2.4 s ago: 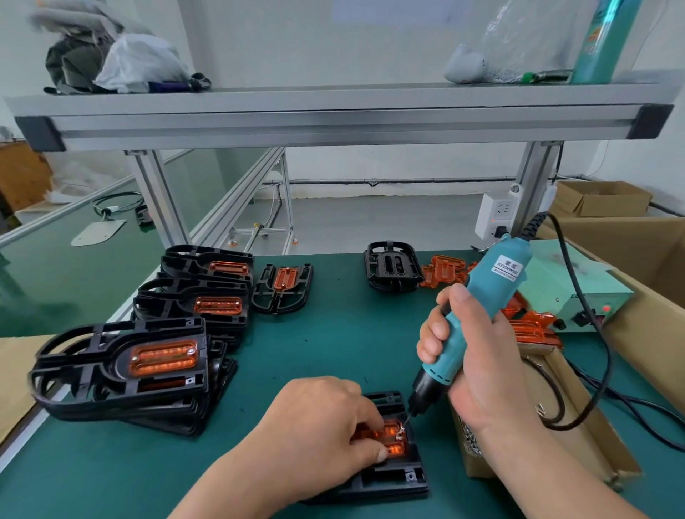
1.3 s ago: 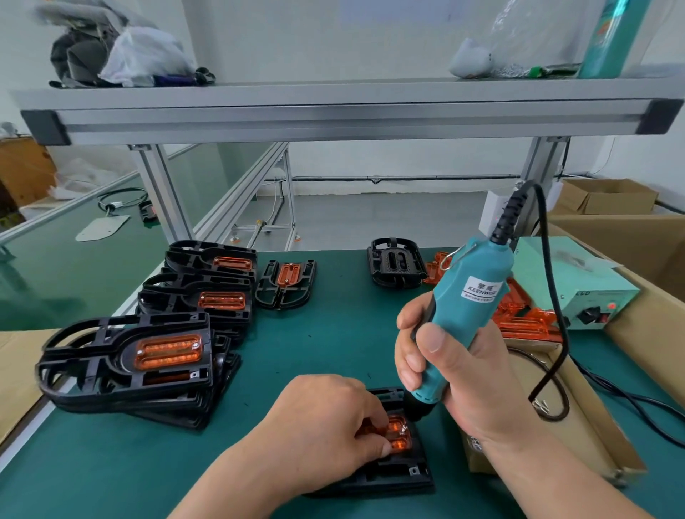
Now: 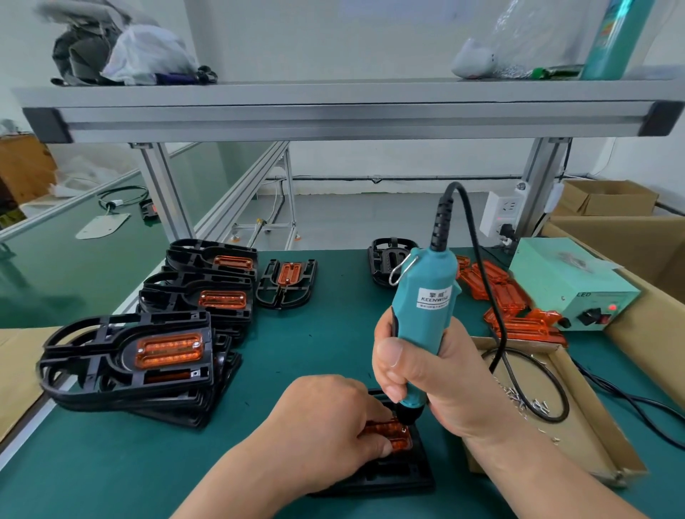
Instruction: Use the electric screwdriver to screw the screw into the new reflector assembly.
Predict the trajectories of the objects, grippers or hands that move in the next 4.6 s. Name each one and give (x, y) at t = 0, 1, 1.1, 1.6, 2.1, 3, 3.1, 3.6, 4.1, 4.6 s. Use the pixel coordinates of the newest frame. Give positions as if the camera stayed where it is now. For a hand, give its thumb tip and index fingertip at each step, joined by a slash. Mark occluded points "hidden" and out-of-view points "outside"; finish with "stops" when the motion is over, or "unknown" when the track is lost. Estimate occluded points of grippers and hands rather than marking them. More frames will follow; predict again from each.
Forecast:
teal electric screwdriver: (424, 316) (478, 295) (481, 290) (463, 317) (460, 320) (459, 319) (458, 319) (475, 316) (481, 314) (483, 314)
left hand: (391, 442)/(380, 409) (391, 440)/(386, 410) (390, 439)/(379, 415) (385, 420)/(391, 392) (354, 360)/(371, 352) (353, 361)/(363, 359) (358, 361)/(364, 364) (363, 385)/(375, 385) (376, 398)/(382, 394) (372, 391)/(382, 388)
right hand: (371, 341)/(387, 357) (413, 307)/(405, 307) (423, 292)/(419, 296) (472, 281)/(440, 296) (464, 287)/(443, 303) (457, 289)/(440, 305) (456, 289)/(440, 305) (486, 279)/(458, 293) (492, 278)/(465, 290) (493, 278)/(469, 290)

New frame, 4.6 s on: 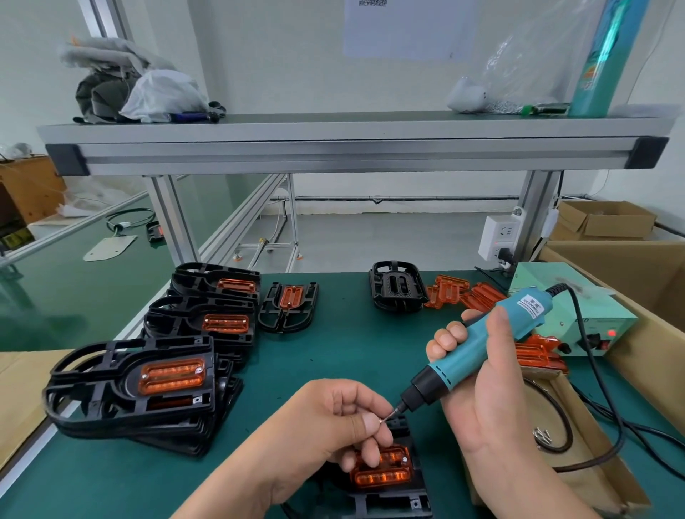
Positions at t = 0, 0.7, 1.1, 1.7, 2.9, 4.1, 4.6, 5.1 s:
teal electric screwdriver: (482, 341) (481, 339) (477, 339) (447, 345) (394, 348) (354, 351) (359, 348) (361, 351)
small silver screw: (383, 421) (383, 419) (385, 425) (358, 453) hidden hidden hidden hidden
left hand: (372, 419)/(382, 415) (372, 422)/(382, 417) (373, 427)/(383, 422) (346, 394)/(338, 406) (355, 422)/(325, 429) (333, 414)/(315, 420) (333, 422)/(315, 421) (326, 423)/(317, 419)
right hand: (490, 306)/(467, 317) (490, 305)/(463, 314) (483, 305)/(456, 314) (442, 316)/(423, 323) (363, 347)/(355, 341) (316, 369)/(319, 364) (317, 364)/(321, 364) (314, 374)/(321, 371)

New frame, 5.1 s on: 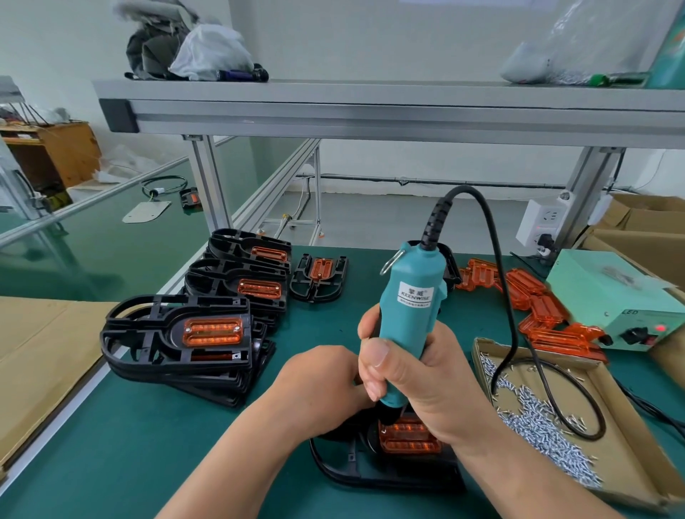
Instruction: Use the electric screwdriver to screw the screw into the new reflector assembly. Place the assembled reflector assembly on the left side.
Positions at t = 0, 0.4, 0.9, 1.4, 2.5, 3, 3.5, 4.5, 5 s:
teal electric screwdriver: (407, 319) (418, 317) (419, 327) (427, 312) (554, 314) (540, 317) stops
black base with orange reflector fitted: (386, 445) (386, 445) (386, 445) (386, 445) (371, 343) (341, 263) (334, 266) (324, 270) (324, 270)
black plastic base: (449, 265) (449, 265) (449, 265) (449, 265) (449, 265) (449, 265) (449, 265) (449, 265) (448, 243)
left hand: (361, 388)/(347, 385) (380, 406)/(353, 393) (369, 395)/(347, 389) (376, 395)/(347, 392) (345, 326)/(322, 336) (323, 256)/(314, 265) (313, 259)/(309, 267) (408, 273)/(390, 285) (399, 274)/(389, 274)
right hand: (360, 337)/(363, 336) (374, 330)/(371, 322) (375, 331)/(367, 330) (385, 311)/(385, 330) (559, 273)/(540, 288) (537, 280)/(521, 292) stops

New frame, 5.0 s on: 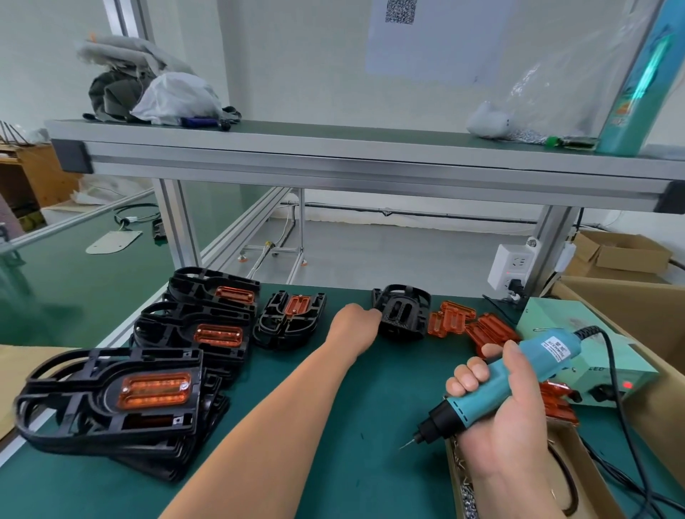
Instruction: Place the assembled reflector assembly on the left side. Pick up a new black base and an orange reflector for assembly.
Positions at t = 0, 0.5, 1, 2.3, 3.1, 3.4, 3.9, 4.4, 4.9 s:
teal electric screwdriver: (505, 380) (511, 381) (512, 387) (554, 381) (636, 388) (626, 388) (618, 387) (618, 386) (604, 378)
black plastic base: (402, 309) (394, 349) (322, 427) (357, 490) stops
orange reflector: hidden hidden hidden hidden hidden hidden (489, 341) (462, 366) (370, 413)
left hand: (368, 321)/(357, 321) (332, 340)/(333, 348) (322, 369)/(340, 367) (329, 392)/(348, 394) (443, 336)/(454, 349) (478, 344)/(486, 348) (466, 340)/(478, 343) (445, 357)/(446, 357) (359, 409)/(363, 405)
right hand: (499, 341)/(485, 352) (505, 343)/(491, 352) (503, 349)/(494, 360) (553, 343)/(540, 353) (635, 352)/(619, 357) (625, 353)/(610, 357) (626, 354)/(611, 362) (615, 352)/(602, 356) (597, 344)/(587, 352)

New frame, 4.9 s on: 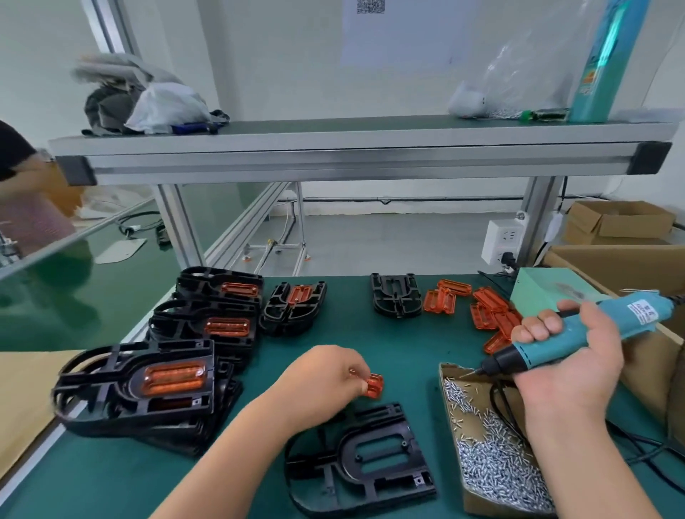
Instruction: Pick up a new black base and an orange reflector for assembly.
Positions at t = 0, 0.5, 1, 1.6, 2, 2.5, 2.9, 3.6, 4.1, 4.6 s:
teal electric screwdriver: (580, 333) (541, 332) stops
orange reflector: (371, 385) (354, 384) (354, 369) (379, 353) (384, 357) (349, 359) (339, 348) (332, 385) (344, 375) (359, 378)
left hand: (360, 383)/(364, 379) (342, 386)/(346, 360) (343, 371)/(344, 347) (360, 367)/(360, 336) (366, 369)/(364, 333) (332, 371)/(329, 374) (324, 346)/(337, 324) (332, 377)/(325, 342) (335, 386)/(334, 360) (350, 393)/(347, 361)
right hand: (573, 303)/(564, 310) (529, 305)/(521, 310) stops

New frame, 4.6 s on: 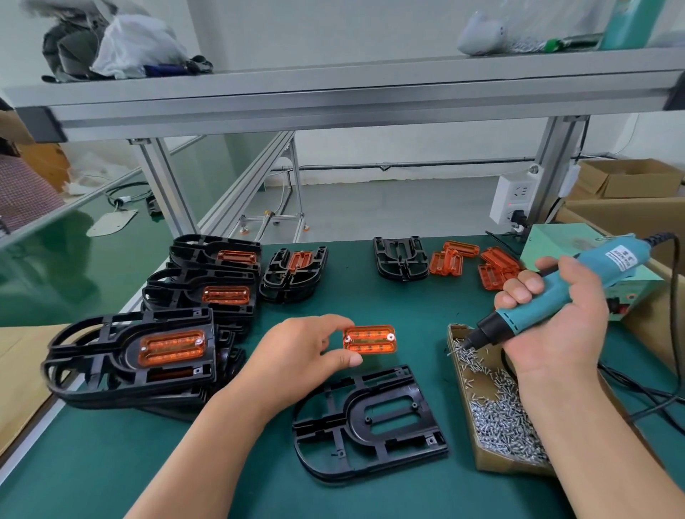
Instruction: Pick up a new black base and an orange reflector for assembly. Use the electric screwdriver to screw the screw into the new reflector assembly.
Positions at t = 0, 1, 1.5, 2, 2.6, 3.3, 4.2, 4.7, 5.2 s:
teal electric screwdriver: (563, 290) (562, 290) (564, 289) (563, 289) (570, 292) (570, 297) (559, 294) (525, 297) (495, 298)
orange reflector: (369, 339) (393, 405) (394, 409) (395, 415) (412, 427) stops
left hand: (358, 356)/(353, 324) (391, 427)/(359, 387) (391, 434)/(364, 386) (387, 395)/(371, 369) (415, 373)/(409, 358) (483, 409)/(478, 420) (454, 357)/(458, 366) (399, 325)/(403, 327) (380, 348)/(393, 342)
right hand: (550, 262)/(539, 269) (551, 263)/(541, 270) (551, 263)/(541, 270) (549, 262)/(539, 269) (557, 262)/(546, 270) (562, 266)/(552, 277) (549, 262)/(538, 270) (512, 263)/(502, 270) (506, 256)/(473, 268)

